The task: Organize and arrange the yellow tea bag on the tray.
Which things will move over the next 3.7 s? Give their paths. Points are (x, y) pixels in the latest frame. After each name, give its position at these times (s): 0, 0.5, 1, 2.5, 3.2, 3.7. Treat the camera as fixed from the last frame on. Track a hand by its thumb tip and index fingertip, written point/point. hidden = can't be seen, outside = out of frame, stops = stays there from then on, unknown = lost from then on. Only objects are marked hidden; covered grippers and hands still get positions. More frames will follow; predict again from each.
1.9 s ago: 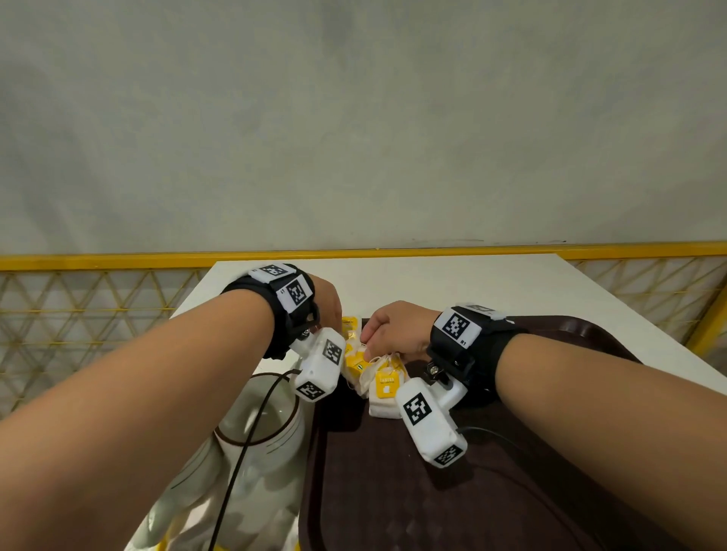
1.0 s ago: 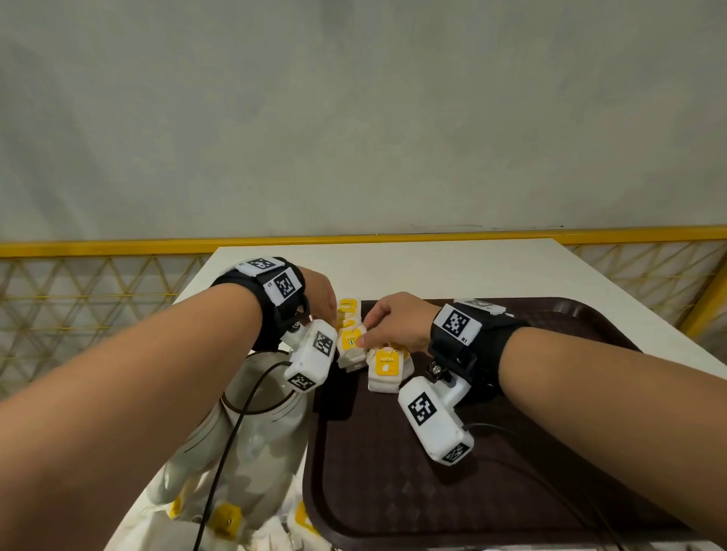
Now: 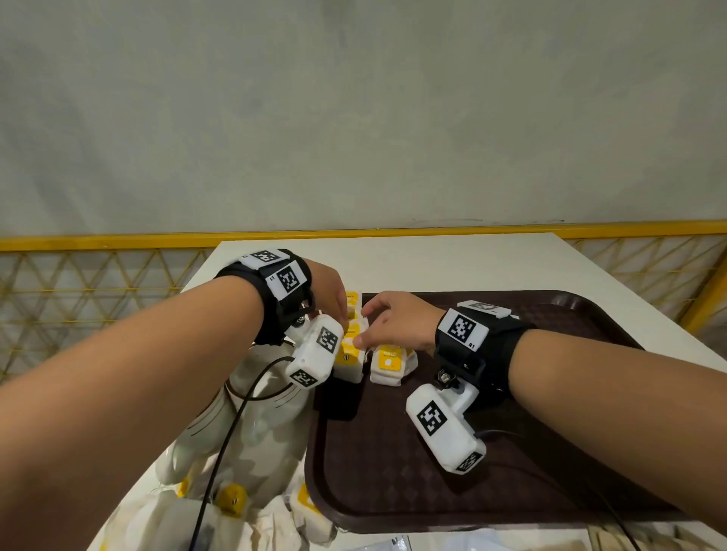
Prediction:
row of yellow-tagged tea bags: (352, 340) (352, 343) (356, 351) (350, 335) (351, 355) (350, 351)
small stack of yellow-tagged tea bags: (391, 364) (391, 364) (394, 354) (354, 391) (350, 402) (346, 393)
left hand: (346, 323)/(346, 323) (353, 326)/(350, 323) (364, 345)/(366, 331) (330, 353)/(346, 350) (340, 376)/(333, 364) (337, 336)/(326, 327)
right hand: (349, 344)/(356, 316) (400, 336)/(377, 324) (403, 343)/(391, 330) (353, 385)/(346, 375) (358, 421)/(363, 407) (363, 373)/(365, 377)

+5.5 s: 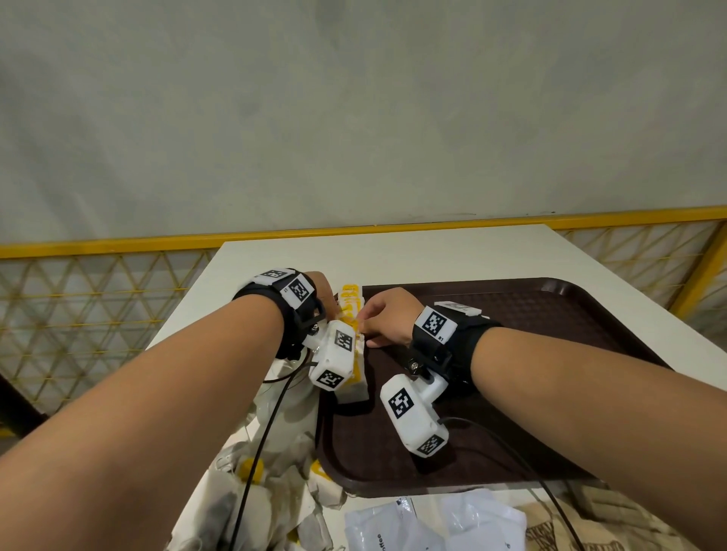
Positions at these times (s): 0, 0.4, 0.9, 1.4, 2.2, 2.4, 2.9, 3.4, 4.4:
left hand: (330, 314)/(325, 311) (336, 311)/(330, 305) (340, 308)/(335, 307) (334, 306)/(321, 306) (329, 305)/(318, 305) (336, 317)/(324, 314) (338, 319)/(327, 315) (340, 321)/(335, 318) (343, 333)/(336, 330)
right hand: (360, 330)/(358, 329) (361, 327)/(367, 321) (358, 325)/(359, 314) (364, 307)/(359, 301) (375, 304)/(370, 299) (361, 331)/(362, 325) (356, 320)/(362, 323) (358, 328)/(361, 312) (352, 354)/(354, 331)

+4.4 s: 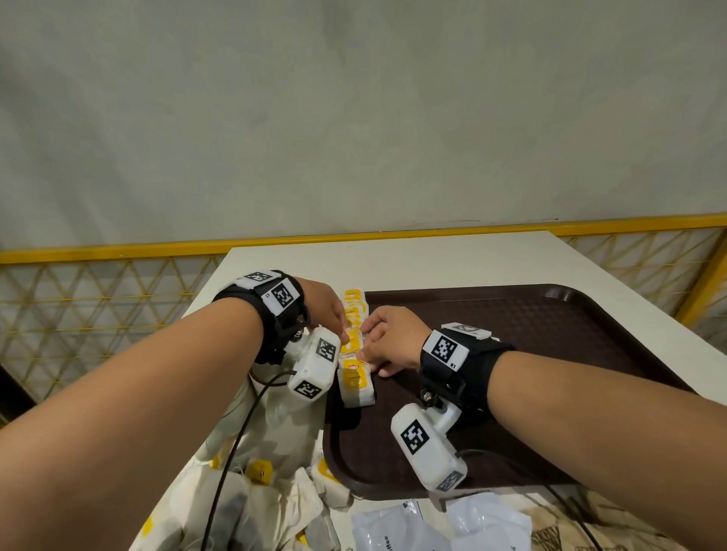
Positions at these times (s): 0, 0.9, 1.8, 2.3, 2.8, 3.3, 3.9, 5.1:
left hand: (350, 338)/(342, 335) (349, 344)/(345, 342) (341, 330)/(332, 327) (344, 344)/(328, 337) (340, 335)/(335, 332) (343, 348)/(338, 344) (330, 312)/(331, 311) (239, 533)/(271, 474)
right hand: (358, 358)/(360, 336) (363, 346)/(369, 329) (361, 382)/(373, 373) (374, 351)/(373, 359) (368, 379)/(371, 367) (358, 385)/(369, 371) (368, 328)/(352, 328) outside/(261, 466)

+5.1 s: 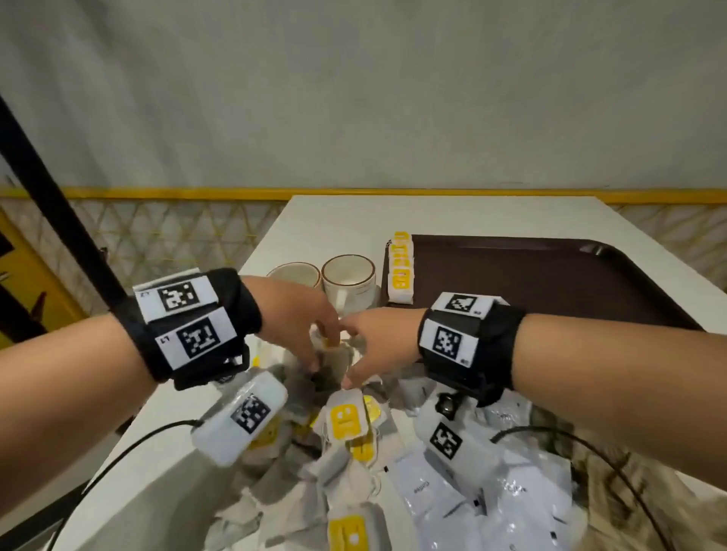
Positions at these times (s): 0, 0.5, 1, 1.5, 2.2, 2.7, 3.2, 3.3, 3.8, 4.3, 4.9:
handful of yellow-tagged tea bags: (334, 358) (330, 351) (400, 266) (471, 287) (468, 293) (510, 315) (488, 314) (483, 312) (467, 315) (482, 330) (494, 337)
left hand: (323, 365)/(341, 340) (314, 350)/(308, 336) (385, 252)/(374, 248) (464, 280)/(467, 283) (459, 286)/(461, 278) (509, 300)/(507, 298) (482, 291)/(485, 290) (479, 291)/(481, 290) (449, 277)/(448, 279) (468, 297)/(472, 289) (468, 305)/(473, 297)
right hand: (340, 383)/(333, 337) (346, 354)/(339, 335) (433, 292)/(433, 278) (474, 309)/(457, 289) (478, 304)/(457, 288) (515, 292)/(482, 287) (495, 309)/(464, 291) (488, 302)/(454, 289) (468, 303)/(451, 306) (505, 308)/(466, 304) (497, 295)/(457, 301)

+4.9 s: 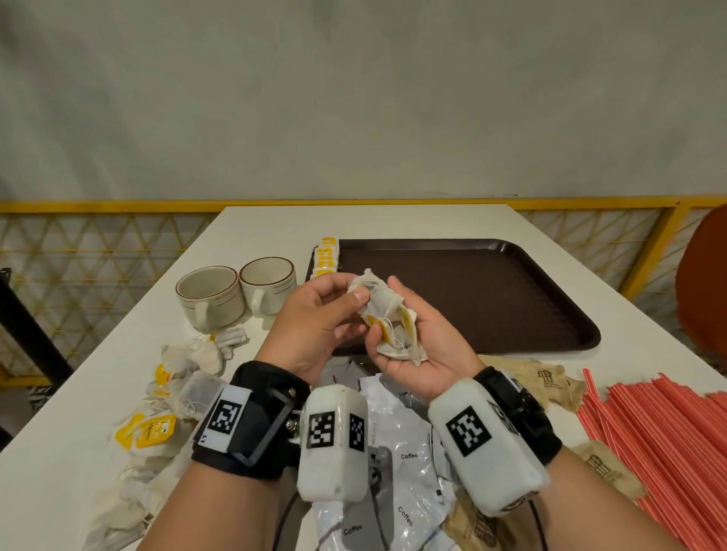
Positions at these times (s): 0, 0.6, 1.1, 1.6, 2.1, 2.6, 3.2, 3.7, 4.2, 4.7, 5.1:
handful of yellow-tagged tea bags: (387, 317) (419, 312) (428, 311) (414, 317) (409, 320) (413, 321) (413, 329) (420, 323) (411, 314) (413, 311) (415, 309)
white tea bag with yellow tag: hidden (348, 302) (345, 305) (345, 288) (369, 304) (379, 306) (389, 344) (368, 305) (375, 308) (379, 311) (387, 309)
left hand: (364, 289)/(367, 281) (328, 284)/(350, 284) (336, 290)/(342, 274) (336, 287)/(330, 269) (360, 292)/(352, 279) (379, 291)/(391, 287) (405, 321)/(406, 327) (361, 296)/(366, 295) (372, 295)/(382, 284) (372, 298)/(369, 290) (385, 297)/(384, 284)
right hand: (387, 278)/(354, 287) (406, 282)/(395, 285) (411, 288)/(398, 277) (393, 287)/(394, 279) (381, 299)/(387, 296) (386, 291)/(382, 291) (409, 290)/(401, 283) (401, 286)/(398, 287) (380, 302)/(387, 296) (383, 298)/(392, 292) (388, 291)/(395, 285)

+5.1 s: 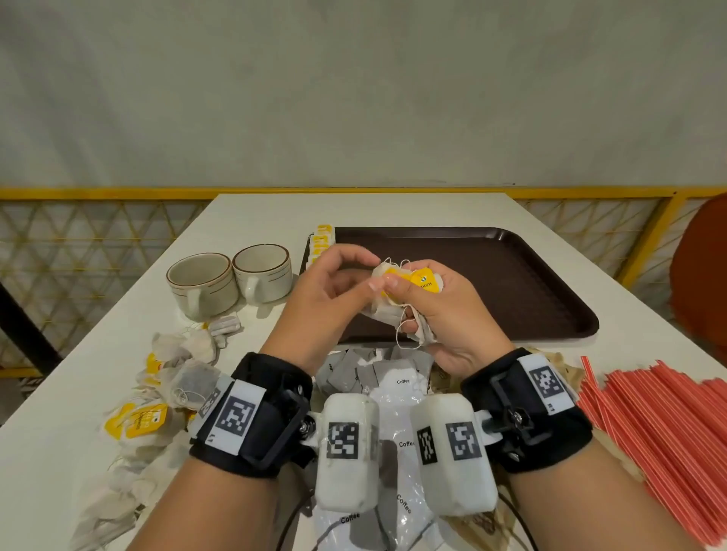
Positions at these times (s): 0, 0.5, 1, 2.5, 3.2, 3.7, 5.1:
handful of yellow-tagged tea bags: (413, 295) (413, 310) (420, 320) (413, 309) (416, 301) (410, 312) (409, 299)
white tea bag with yellow tag: (385, 295) (383, 304) (383, 296) (375, 287) (377, 308) (368, 294) (369, 291)
left hand: (383, 282)/(382, 269) (396, 284)/(402, 289) (382, 286)/(387, 295) (374, 277)/(382, 277) (367, 288)/(375, 267) (353, 274)/(349, 259) (361, 274)/(350, 261)
right hand: (386, 277)/(394, 271) (410, 253)/(381, 276) (403, 256)/(380, 277) (378, 282)/(385, 259) (414, 296)/(413, 260) (396, 280)/(394, 277) (378, 292)/(383, 270)

